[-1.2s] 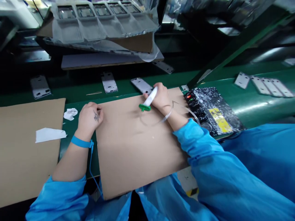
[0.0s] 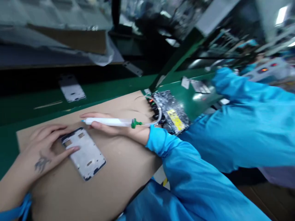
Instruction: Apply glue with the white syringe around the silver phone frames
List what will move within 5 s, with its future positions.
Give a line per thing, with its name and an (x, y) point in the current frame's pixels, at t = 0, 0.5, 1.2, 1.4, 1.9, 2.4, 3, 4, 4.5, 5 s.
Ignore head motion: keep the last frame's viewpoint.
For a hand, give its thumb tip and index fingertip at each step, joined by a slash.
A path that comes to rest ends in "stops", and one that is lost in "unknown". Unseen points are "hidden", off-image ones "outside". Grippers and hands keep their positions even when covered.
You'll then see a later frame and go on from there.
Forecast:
white glue syringe: (111, 122) (109, 112) (109, 119) (110, 124) (115, 136) (112, 135) stops
silver phone frame: (83, 153) (84, 151) (86, 150) (85, 155) (93, 160) stops
left hand: (79, 143)/(74, 130) (74, 140)/(70, 133) (75, 145)/(72, 133) (77, 145)/(73, 134) (88, 156)/(83, 141) (90, 158)/(86, 142) stops
right hand: (88, 124)/(82, 122) (78, 118)/(89, 111) (84, 130)/(86, 113) (88, 134)/(87, 124) (85, 148)/(93, 139) (84, 148)/(92, 139) (86, 148)/(92, 140) (84, 149)/(93, 139) stops

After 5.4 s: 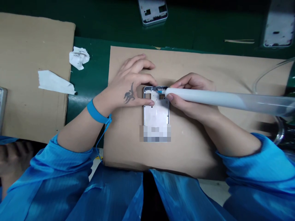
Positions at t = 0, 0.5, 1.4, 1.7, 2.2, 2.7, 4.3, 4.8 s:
white glue syringe: (226, 101) (227, 99) (227, 97) (222, 99) (227, 97) hidden (177, 107) (163, 114)
silver phone frame: (156, 114) (156, 114) (156, 113) (156, 114) (156, 114) hidden outside outside
left hand: (155, 109)/(156, 88) (152, 108)/(157, 90) (155, 106)/(156, 89) (155, 107)/(156, 89) (155, 107)/(156, 89) (132, 59)/(132, 46) (146, 80)/(174, 55) unknown
right hand: (160, 98)/(172, 90) (163, 95)/(172, 90) (164, 92)/(173, 88) (160, 95)/(170, 88) (164, 91)/(173, 89) unknown

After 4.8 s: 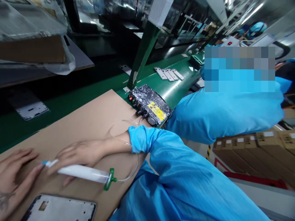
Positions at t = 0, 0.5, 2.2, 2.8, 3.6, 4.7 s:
white glue syringe: (83, 173) (95, 167) hidden (93, 140) (92, 143) (87, 145)
silver phone frame: (61, 210) (61, 210) (71, 188) (61, 191) (66, 188) (68, 187)
right hand: (63, 175)/(49, 172) (70, 182)/(62, 168) unknown

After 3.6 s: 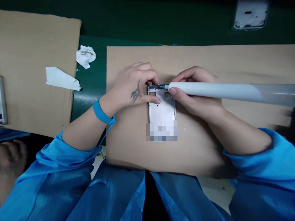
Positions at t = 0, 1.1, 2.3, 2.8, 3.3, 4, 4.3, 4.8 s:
white glue syringe: (230, 91) (229, 88) (230, 85) (229, 85) (230, 84) (232, 87) (235, 84) (235, 111)
left hand: (167, 101)/(155, 89) (165, 101)/(155, 89) (162, 102)/(158, 90) (163, 101)/(158, 90) (162, 100)/(157, 90) (163, 100)/(156, 90) (166, 104)/(155, 89) (143, 66)/(144, 64)
right hand: (165, 90)/(173, 84) (164, 93)/(174, 88) (164, 90)/(179, 87) (164, 91)/(180, 86) (165, 88)/(180, 84) (165, 88)/(174, 85) (166, 88)/(177, 84) (177, 96)/(175, 74)

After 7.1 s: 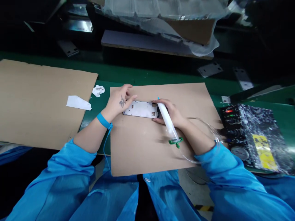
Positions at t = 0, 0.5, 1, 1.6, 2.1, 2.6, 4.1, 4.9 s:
white glue syringe: (168, 122) (173, 122) (183, 108) (175, 112) (175, 112) (176, 111) (176, 108) (176, 109)
silver phone frame: (141, 109) (143, 118) (149, 122) stops
left hand: (137, 97)/(133, 91) (144, 111)/(142, 100) (152, 121)/(147, 110) (150, 117)/(149, 111) stops
right hand: (152, 120)/(155, 102) (157, 113)/(156, 100) (154, 110)/(155, 109) (151, 113)/(154, 109) (150, 114)/(154, 110) (151, 114)/(155, 111) (153, 111)/(157, 109) (151, 112)/(156, 109)

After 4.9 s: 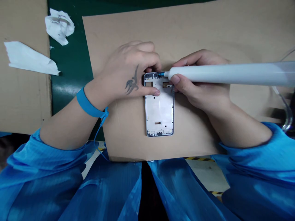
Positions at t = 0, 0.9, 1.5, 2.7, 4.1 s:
white glue syringe: (230, 74) (222, 110) outside outside (184, 104)
silver phone frame: (159, 104) (161, 98) outside outside outside
silver phone frame: hidden hidden outside outside (148, 105)
left hand: (163, 93)/(158, 80) (136, 48)/(138, 36) (131, 53)/(138, 50) (133, 62)/(137, 53) (130, 53)/(130, 41)
right hand: (167, 80)/(174, 73) (178, 94)/(178, 67) outside outside (170, 95)/(179, 74)

